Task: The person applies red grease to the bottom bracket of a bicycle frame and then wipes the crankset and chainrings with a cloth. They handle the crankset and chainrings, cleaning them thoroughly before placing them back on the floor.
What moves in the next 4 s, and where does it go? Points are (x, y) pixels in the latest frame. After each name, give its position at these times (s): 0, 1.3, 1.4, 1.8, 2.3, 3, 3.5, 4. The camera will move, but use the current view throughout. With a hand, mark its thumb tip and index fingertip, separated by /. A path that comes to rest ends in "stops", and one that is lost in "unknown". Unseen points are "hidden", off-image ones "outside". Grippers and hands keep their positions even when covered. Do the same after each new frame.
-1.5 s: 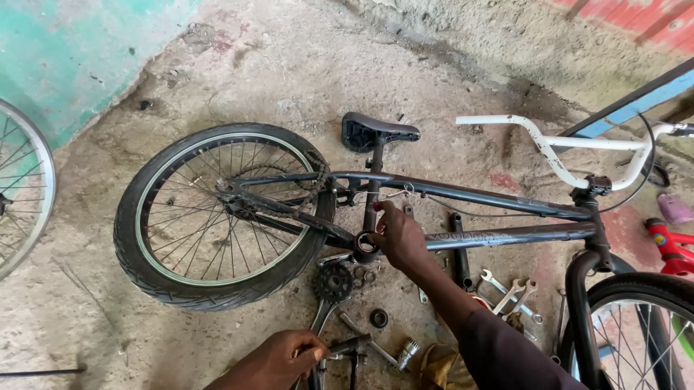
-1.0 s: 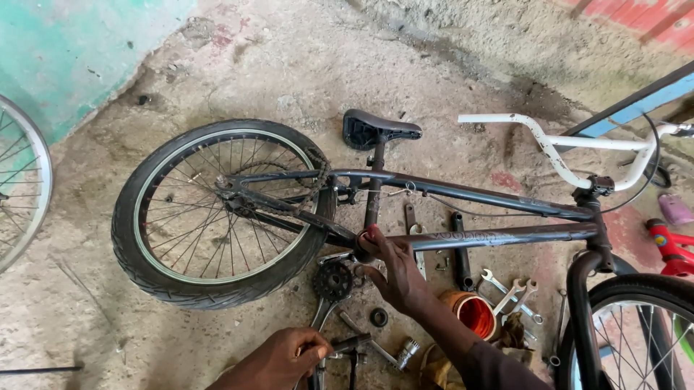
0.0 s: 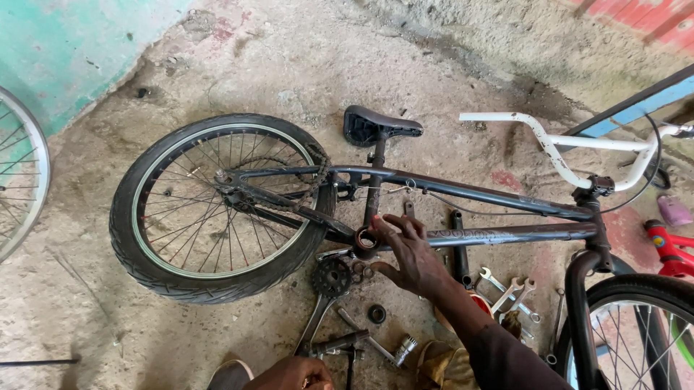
right hand: (369, 265)/(375, 216) (395, 220)/(366, 237) (395, 219)/(373, 235) (379, 221)/(357, 243) (390, 254)/(384, 234) (380, 265)/(402, 211) (376, 262)/(376, 221) (380, 275)/(380, 251)

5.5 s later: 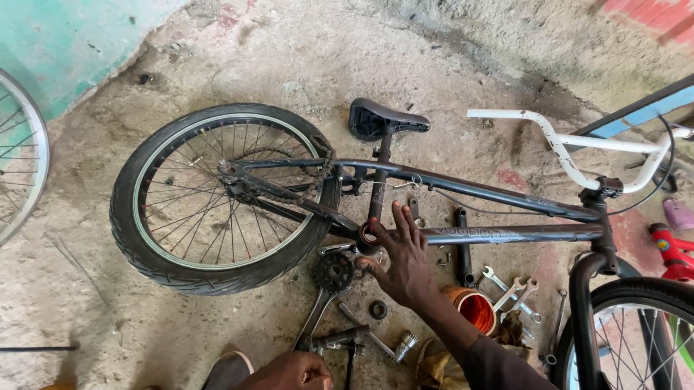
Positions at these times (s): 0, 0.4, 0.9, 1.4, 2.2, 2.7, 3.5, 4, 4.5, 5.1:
right hand: (359, 263)/(371, 219) (348, 264)/(350, 221) (356, 265)/(365, 217) (378, 255)/(377, 217) (374, 253)/(375, 213) (373, 266)/(371, 217) (370, 263)/(367, 218) (370, 266)/(364, 220) (377, 266)/(367, 226) (386, 263)/(378, 228)

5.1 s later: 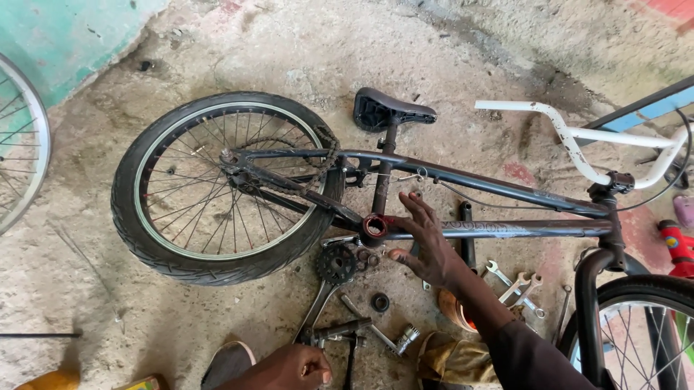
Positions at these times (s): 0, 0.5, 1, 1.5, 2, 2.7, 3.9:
left hand: (325, 378)/(318, 382) (323, 375)/(319, 378) (321, 373)/(320, 376) (324, 375)/(319, 379) (323, 375)/(318, 378) (324, 376)/(321, 378) (327, 341)/(327, 351)
right hand: (392, 256)/(385, 221) (380, 275)/(365, 235) (367, 247)/(371, 207) (387, 259)/(366, 235) (379, 257)/(372, 210) (402, 250)/(389, 220) (443, 289)/(366, 237)

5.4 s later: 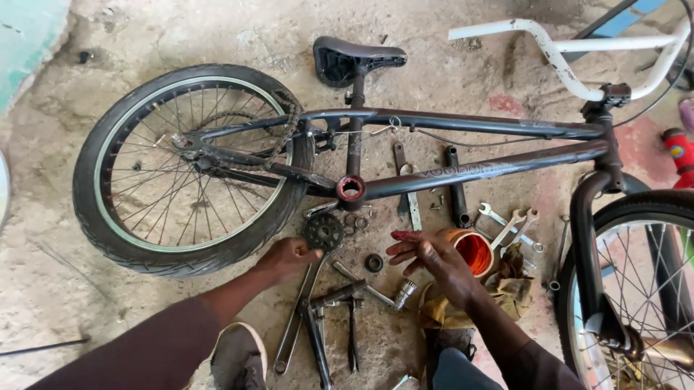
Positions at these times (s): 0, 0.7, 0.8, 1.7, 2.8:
left hand: (319, 253)/(299, 261) (324, 289)/(308, 287) (323, 291)/(312, 285) (316, 282)/(314, 267) (378, 271)/(374, 265)
right hand: (424, 241)/(397, 234) (442, 238)/(394, 240) (441, 239)/(396, 239) (447, 239)/(400, 241) (449, 240)/(417, 234)

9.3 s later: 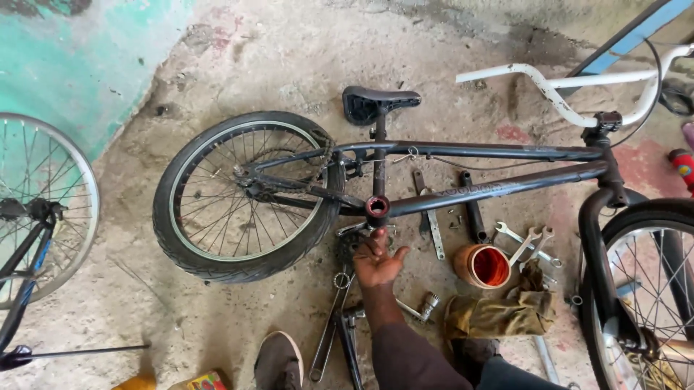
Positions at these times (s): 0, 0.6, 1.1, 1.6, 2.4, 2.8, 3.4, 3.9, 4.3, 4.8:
olive-brown cloth rag: (503, 312) (503, 312) (503, 312) (490, 315) (299, 229) (177, 289) (156, 230) (212, 257) (311, 333) (300, 348)
right hand: (411, 249)/(386, 224) (404, 258)/(388, 235) (440, 261)/(430, 253) (530, 297)/(535, 322) (342, 174)/(376, 153) (393, 114)/(325, 121) (273, 244)/(281, 236) (317, 216)/(310, 213) (310, 214)/(321, 224) (335, 283)/(342, 270)

